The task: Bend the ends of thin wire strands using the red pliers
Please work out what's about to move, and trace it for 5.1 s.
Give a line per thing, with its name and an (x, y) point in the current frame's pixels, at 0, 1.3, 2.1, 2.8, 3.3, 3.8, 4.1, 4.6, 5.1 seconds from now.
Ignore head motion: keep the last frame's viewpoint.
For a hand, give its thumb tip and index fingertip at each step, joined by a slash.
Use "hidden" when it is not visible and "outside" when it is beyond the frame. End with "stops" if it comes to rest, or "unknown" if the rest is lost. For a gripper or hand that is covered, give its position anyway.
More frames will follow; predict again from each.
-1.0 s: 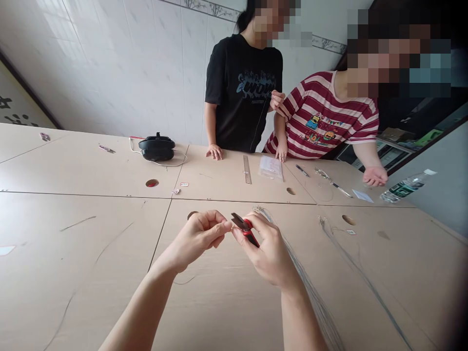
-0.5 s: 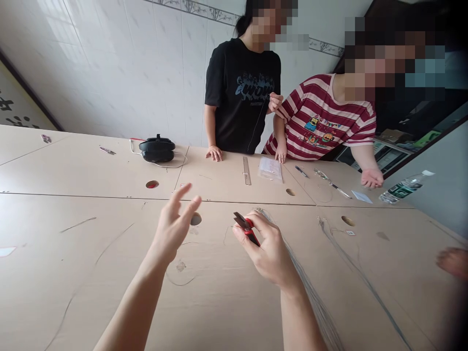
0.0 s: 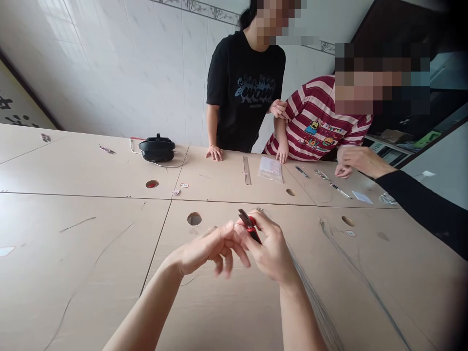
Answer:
red and black pliers: (249, 225) (253, 223) (262, 223) (263, 222) (264, 220) stops
thin wire strand: (215, 259) (206, 211) (240, 219) (240, 219) (241, 221) (244, 229) (245, 229) (246, 232) (248, 235)
left hand: (233, 222)/(252, 254) (149, 180)/(173, 172) (240, 214)/(232, 241) (238, 212)/(237, 238) (243, 223)/(244, 249) (251, 234)/(249, 263) (252, 233)/(248, 263) (254, 236)/(250, 265) (259, 242)/(251, 275)
right hand: (240, 225)/(243, 235) (241, 221)/(244, 231) (248, 220)/(251, 231) (249, 219)/(253, 230) (250, 218)/(253, 228) (249, 218)/(253, 228) (250, 217)/(251, 226) stops

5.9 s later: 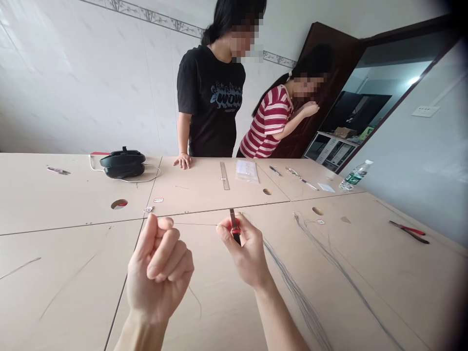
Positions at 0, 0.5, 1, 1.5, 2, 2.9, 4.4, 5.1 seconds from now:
red and black pliers: (235, 228) (231, 232) (223, 239) (226, 234) (225, 236) (224, 239) (213, 234) (213, 235)
thin wire strand: (186, 224) (184, 228) (181, 232) (207, 231) (207, 239) (204, 244) (198, 230) (199, 229)
left hand: (161, 222)/(168, 226) (122, 230)/(139, 201) (123, 215)/(147, 197) (200, 223)/(209, 227) (200, 239)/(201, 251) (202, 237)/(198, 251) (196, 228)/(194, 239) (199, 229)/(196, 240)
right hand: (220, 227)/(224, 238) (217, 231)/(221, 241) (211, 237)/(216, 247) (212, 233)/(217, 243) (209, 236)/(214, 245) (208, 240)/(214, 249) (217, 241)/(209, 242) (213, 238)/(213, 247)

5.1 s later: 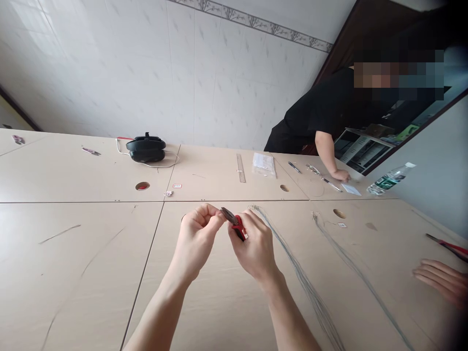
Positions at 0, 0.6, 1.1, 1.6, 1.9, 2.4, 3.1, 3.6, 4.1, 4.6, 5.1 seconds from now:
thin wire strand: (222, 214) (227, 218) (230, 223) (231, 223) (230, 225) (229, 224) (229, 224) (229, 225) (229, 226) (221, 245) (220, 246)
left hand: (223, 214)/(221, 225) (227, 217)/(226, 227) (223, 223)/(229, 228) (222, 224)/(229, 228) (220, 226)/(226, 233) (220, 226)/(223, 235) (218, 226)/(222, 234) (218, 226)/(222, 234) (218, 226)/(223, 234) (228, 215)/(224, 226) (227, 215)/(220, 227)
right hand: (235, 225)/(235, 233) (231, 224)/(241, 236) (235, 224)/(242, 236) (238, 227)/(244, 235) (233, 225)/(235, 235) (232, 224)/(234, 235) (233, 225)/(243, 236) stops

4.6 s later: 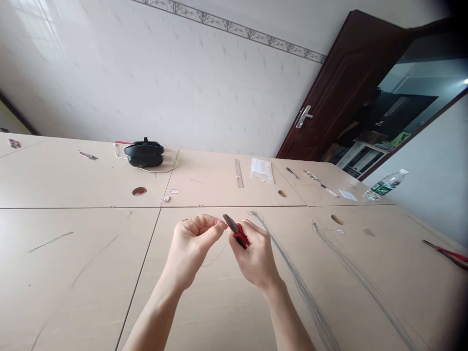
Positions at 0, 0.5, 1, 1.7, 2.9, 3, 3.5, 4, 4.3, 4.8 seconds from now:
red and black pliers: (237, 231) (236, 232) (235, 231) (248, 229) stops
thin wire strand: (219, 253) (218, 255) (218, 254) (214, 253) (226, 233) stops
right hand: (235, 235)/(243, 245) (235, 235)/(242, 246) (234, 233)/(236, 242) stops

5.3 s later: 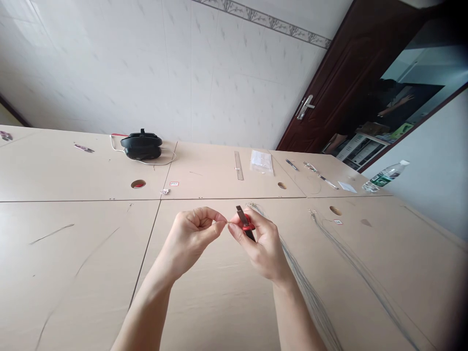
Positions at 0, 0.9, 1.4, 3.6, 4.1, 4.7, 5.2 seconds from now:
thin wire strand: (227, 223) (227, 224) (227, 228) hidden (230, 225) (204, 239) (197, 222)
left hand: (224, 219)/(223, 227) (224, 224)/(221, 231) (224, 223)/(220, 237) unknown
right hand: (232, 224)/(235, 232) (232, 224)/(236, 232) (234, 228)/(238, 237) (242, 216)/(246, 224) (234, 225)/(237, 234) (234, 223)/(239, 234) (232, 230)/(237, 241)

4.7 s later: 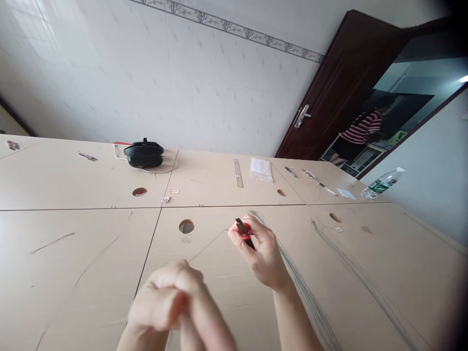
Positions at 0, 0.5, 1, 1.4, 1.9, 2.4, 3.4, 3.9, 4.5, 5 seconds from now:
red and black pliers: (245, 234) (243, 239) (255, 240) (262, 236) (262, 233) (256, 234) (251, 240) (249, 242) stops
thin wire strand: (205, 247) (200, 229) (212, 248) (234, 232) (238, 253) (211, 228) (231, 238) (231, 242) stops
left hand: (185, 283)/(217, 308) (136, 197)/(163, 174) (215, 211)/(227, 214) (231, 226)/(238, 255) (248, 267)/(243, 324) (174, 230)/(188, 277) (223, 235)/(223, 250) (225, 238)/(226, 250) stops
right hand: (234, 231)/(239, 242) (233, 238)/(237, 248) (241, 238)/(244, 246) (247, 231)/(249, 238) (248, 229)/(251, 237) (244, 231)/(248, 240) (237, 236)/(240, 244) (236, 243)/(239, 248) stops

